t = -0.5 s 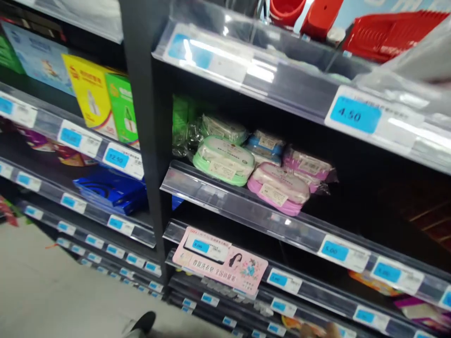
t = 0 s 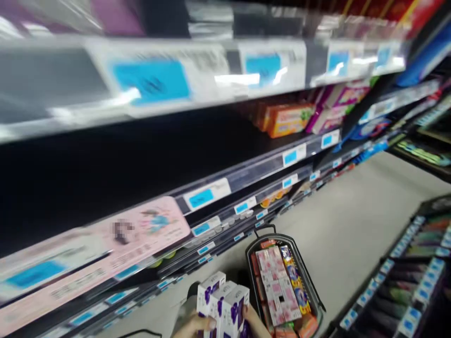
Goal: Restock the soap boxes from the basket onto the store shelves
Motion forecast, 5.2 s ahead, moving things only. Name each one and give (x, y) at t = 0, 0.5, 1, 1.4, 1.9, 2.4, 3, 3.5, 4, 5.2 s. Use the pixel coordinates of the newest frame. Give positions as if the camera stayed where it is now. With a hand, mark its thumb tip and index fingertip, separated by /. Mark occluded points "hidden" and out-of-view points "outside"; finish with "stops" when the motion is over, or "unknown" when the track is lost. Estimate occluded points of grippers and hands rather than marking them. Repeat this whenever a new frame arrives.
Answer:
white and purple Lux soap box: (238, 310) (249, 317) (282, 310) (278, 279) (279, 275) (279, 275) (269, 293) stops
white and purple Lux soap box: (223, 308) (236, 317) (248, 324) outside outside outside outside (269, 281) (269, 280) (260, 295)
white and purple Lux soap box: (209, 295) (229, 304) (233, 330) (229, 335) (227, 333) (227, 334) outside outside outside outside
left hand: (213, 323)/(222, 296) (235, 322)/(237, 314) (240, 324)/(244, 317) (235, 337)/(244, 329) (233, 336)/(240, 333) outside/(239, 334) outside/(249, 330) outside outside outside
right hand: (245, 304)/(228, 299) (247, 327)/(251, 308) (277, 314)/(288, 304) (278, 284)/(285, 277) (276, 278)/(285, 272) (275, 277)/(286, 270) outside/(260, 330) (267, 290)/(275, 282) (266, 284)/(270, 281) outside/(255, 335)

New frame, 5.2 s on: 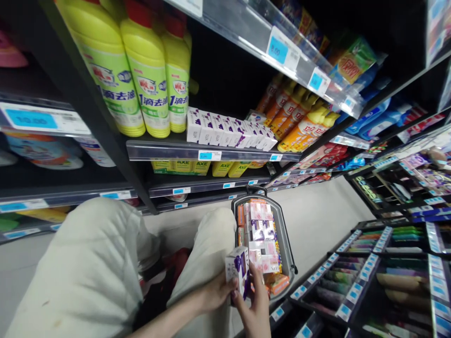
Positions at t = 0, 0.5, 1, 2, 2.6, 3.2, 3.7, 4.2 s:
white and purple Lux soap box: (238, 272) (273, 253) (273, 251) hidden hidden (273, 254) stops
white and purple Lux soap box: (193, 126) (193, 126) (193, 126) (193, 126) (195, 125) (238, 275) (260, 256) (258, 253)
right hand: (235, 294)/(248, 266) (269, 259)/(279, 257) (268, 254)/(278, 250) (212, 146)/(218, 123) (200, 140)/(198, 106) (234, 295)/(247, 256) (256, 267)/(268, 257) (256, 262)/(260, 254)

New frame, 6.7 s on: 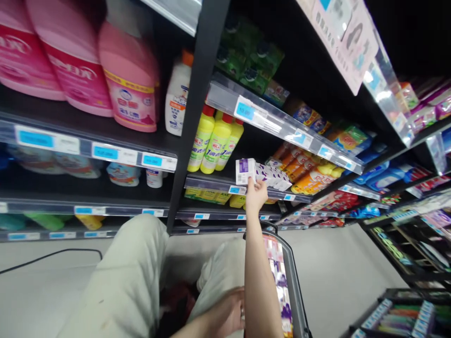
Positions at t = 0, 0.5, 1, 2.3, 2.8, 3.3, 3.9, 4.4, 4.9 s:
white and purple Lux soap box: (245, 171) (304, 321) (279, 301) (278, 303) (276, 302) (278, 294) (276, 298) stops
right hand: (252, 179)/(255, 182) (315, 331)/(313, 332) (292, 291)/(287, 297) (283, 305)/(296, 299) (278, 305)/(289, 296) (277, 306)/(288, 294) (272, 306)/(282, 307) (298, 320)/(301, 322) (281, 327)/(286, 337)

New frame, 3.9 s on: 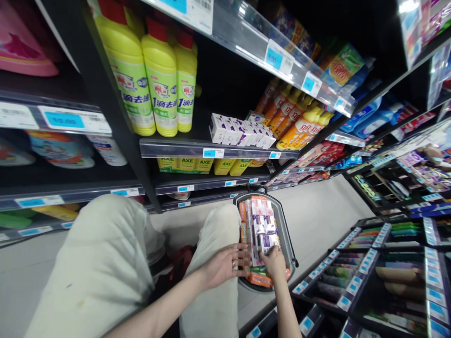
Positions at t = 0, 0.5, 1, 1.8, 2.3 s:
left hand: (238, 247)/(248, 248) (246, 234)/(248, 229) (263, 200)/(263, 198) (262, 204)/(260, 203) (262, 204)/(260, 202)
right hand: (263, 251)/(272, 250) (285, 257)/(288, 257) (272, 263)/(277, 269) (271, 258)/(273, 262) (273, 258)/(273, 264)

